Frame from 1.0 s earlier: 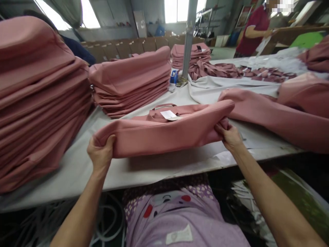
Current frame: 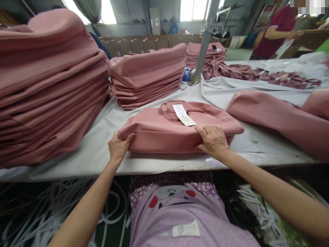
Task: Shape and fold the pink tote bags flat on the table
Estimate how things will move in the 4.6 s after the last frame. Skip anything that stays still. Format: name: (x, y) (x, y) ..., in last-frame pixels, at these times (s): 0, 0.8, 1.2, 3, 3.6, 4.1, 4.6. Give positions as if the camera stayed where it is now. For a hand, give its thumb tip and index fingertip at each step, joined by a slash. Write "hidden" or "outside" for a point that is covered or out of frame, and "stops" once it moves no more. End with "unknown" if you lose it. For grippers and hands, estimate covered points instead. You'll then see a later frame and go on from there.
pink tote bag with white tag: (172, 130) (178, 123) (179, 121) (167, 133) (166, 128) (156, 131) (163, 130)
left hand: (133, 135)/(123, 132) (148, 129)/(143, 117) (150, 127)/(145, 123) (129, 149)/(113, 138) (169, 140)/(180, 138) (192, 146)/(203, 134) (204, 141)/(202, 132)
right hand: (197, 143)/(197, 127) (201, 123)/(206, 118) (200, 123)/(204, 124) (154, 131)/(153, 131) (176, 165)/(167, 161) unknown

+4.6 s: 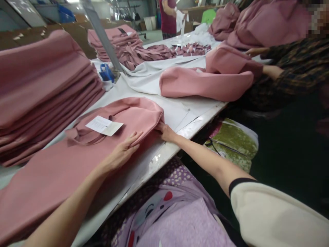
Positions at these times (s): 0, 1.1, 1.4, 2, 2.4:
pink tote bag with white tag: (82, 165) (84, 168) (81, 170) (79, 174) (84, 173)
left hand: (142, 144)/(142, 132) (150, 159)/(144, 141) (151, 160)/(147, 142) stops
right hand: (157, 132)/(151, 131) (159, 128)/(162, 116) (162, 114)/(162, 105) (157, 125)/(160, 113) (153, 121)/(157, 111)

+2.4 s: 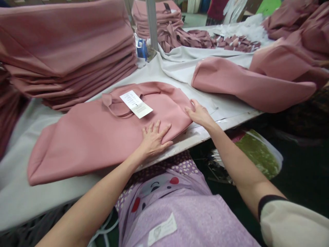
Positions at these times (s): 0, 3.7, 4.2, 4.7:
right hand: (183, 107)/(187, 99) (176, 127)/(169, 120) (180, 125)/(172, 116) (171, 121)/(168, 111)

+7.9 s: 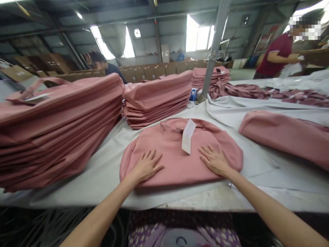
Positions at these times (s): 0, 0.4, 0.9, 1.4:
pink tote bag with white tag: (179, 154) (180, 155) (180, 173) (179, 173)
left hand: (161, 165)/(160, 153) (141, 156)/(126, 146) (136, 167)/(125, 158) (138, 171)/(129, 156)
right hand: (202, 156)/(198, 148) (210, 147)/(211, 139) (224, 160)/(232, 148) (226, 163)/(228, 154)

